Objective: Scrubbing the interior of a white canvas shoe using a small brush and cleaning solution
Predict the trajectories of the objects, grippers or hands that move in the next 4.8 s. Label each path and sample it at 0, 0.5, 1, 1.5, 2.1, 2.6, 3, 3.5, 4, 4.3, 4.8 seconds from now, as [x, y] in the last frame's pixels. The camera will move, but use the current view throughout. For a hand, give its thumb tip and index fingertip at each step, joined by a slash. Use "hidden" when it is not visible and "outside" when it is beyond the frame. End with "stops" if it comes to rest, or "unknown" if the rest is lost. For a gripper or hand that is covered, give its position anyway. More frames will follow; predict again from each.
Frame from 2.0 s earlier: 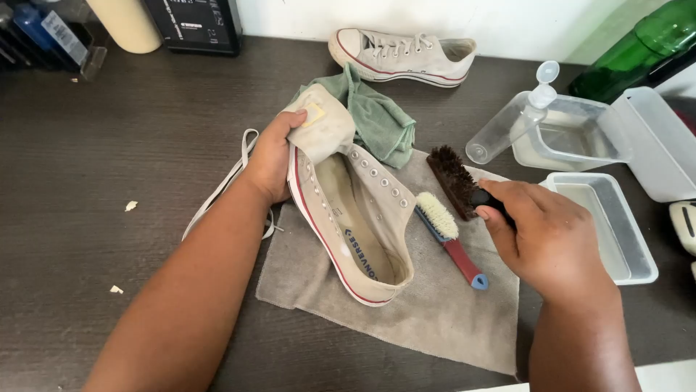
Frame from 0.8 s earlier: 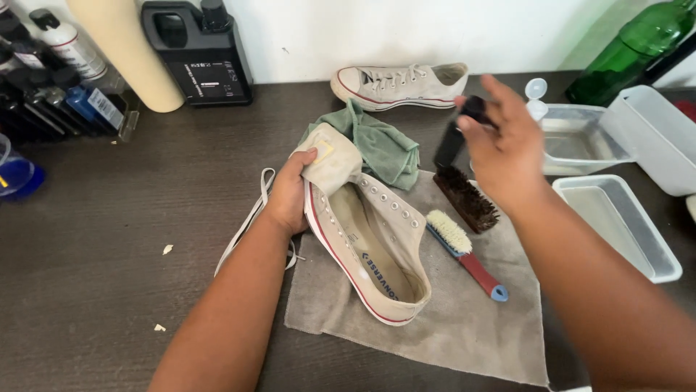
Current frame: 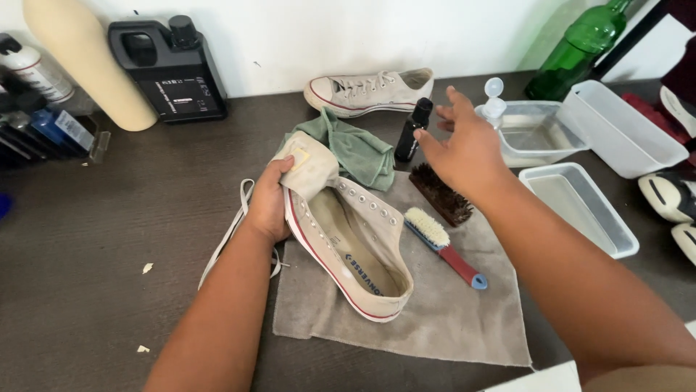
blue and red scrub brush: [444, 247] [445, 247] [470, 244] [604, 209] [587, 211] [573, 213] [576, 211] [600, 204] [602, 211] stops
right hand: [419, 133]/[454, 92] [446, 272]/[460, 251] [479, 266]/[475, 257] [615, 223]/[607, 206] [590, 220]/[585, 209] [581, 226]/[566, 218] [579, 216]/[574, 207] [603, 217]/[613, 204] [601, 225]/[617, 214] stops

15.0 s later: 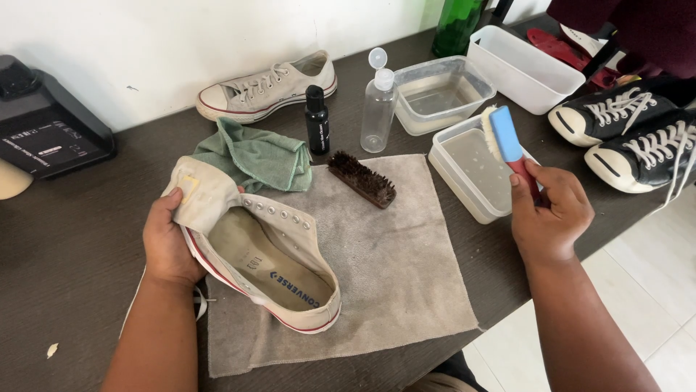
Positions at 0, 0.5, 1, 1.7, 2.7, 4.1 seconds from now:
unlaced white canvas sneaker: [259, 249] [260, 249] [260, 247] [260, 247] [260, 247] [309, 248]
blue and red scrub brush: [515, 160] [515, 161] [519, 160] [518, 157] [518, 158] [388, 222]
left hand: [181, 192]/[213, 172] [181, 193]/[214, 171] [180, 193]/[215, 173] [182, 192]/[215, 172] [181, 192]/[216, 174] [222, 199]/[241, 181]
right hand: [517, 174]/[529, 165] [517, 175]/[530, 166] [520, 172]/[534, 168] [520, 171]/[530, 161] [521, 171]/[531, 163] [416, 246]/[400, 226]

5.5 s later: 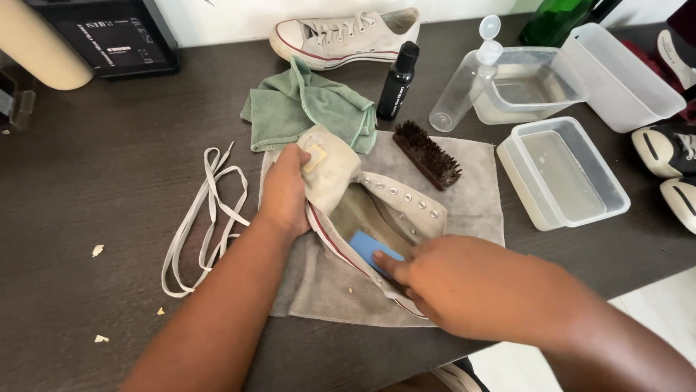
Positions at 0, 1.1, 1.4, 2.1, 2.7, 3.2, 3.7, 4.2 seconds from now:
blue and red scrub brush: [389, 262] [360, 226] [357, 230] [379, 244] [381, 236] [363, 222] [363, 212] [363, 225]
left hand: [305, 156]/[314, 158] [310, 157]/[320, 155] [312, 157]/[321, 158] [312, 159]/[323, 159] [310, 156]/[321, 157] [315, 155]/[317, 155] [316, 156]/[318, 156] [322, 156]/[320, 157]
right hand: [415, 293]/[376, 257] [386, 256]/[343, 215] [397, 260]/[347, 215] [403, 279]/[369, 235] [408, 269]/[380, 237] [377, 245]/[377, 237] [374, 234]/[368, 219] [373, 251]/[374, 242]

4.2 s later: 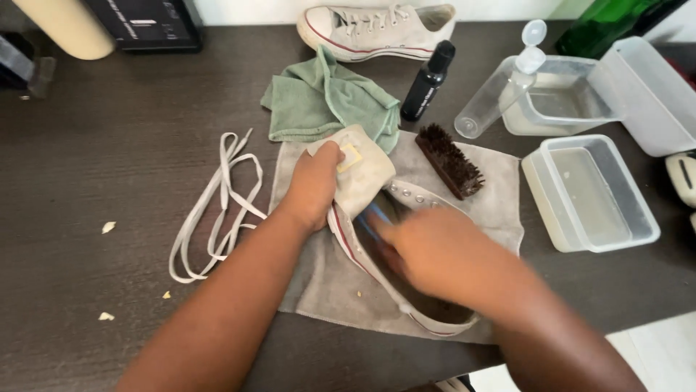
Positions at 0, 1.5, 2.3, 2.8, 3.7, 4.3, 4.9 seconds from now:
blue and red scrub brush: [380, 226] [393, 221] [392, 217] [389, 216] [437, 256] [413, 245] [424, 260]
left hand: [343, 151]/[340, 151] [342, 157]/[343, 153] [341, 158]/[350, 157] [339, 157]/[348, 157] [336, 157]/[343, 156] stops
right hand: [388, 255]/[389, 245] [397, 253]/[396, 236] [396, 244]/[382, 202] [401, 248]/[389, 213] [455, 281]/[439, 244] [454, 293]/[415, 234] [451, 290]/[428, 252]

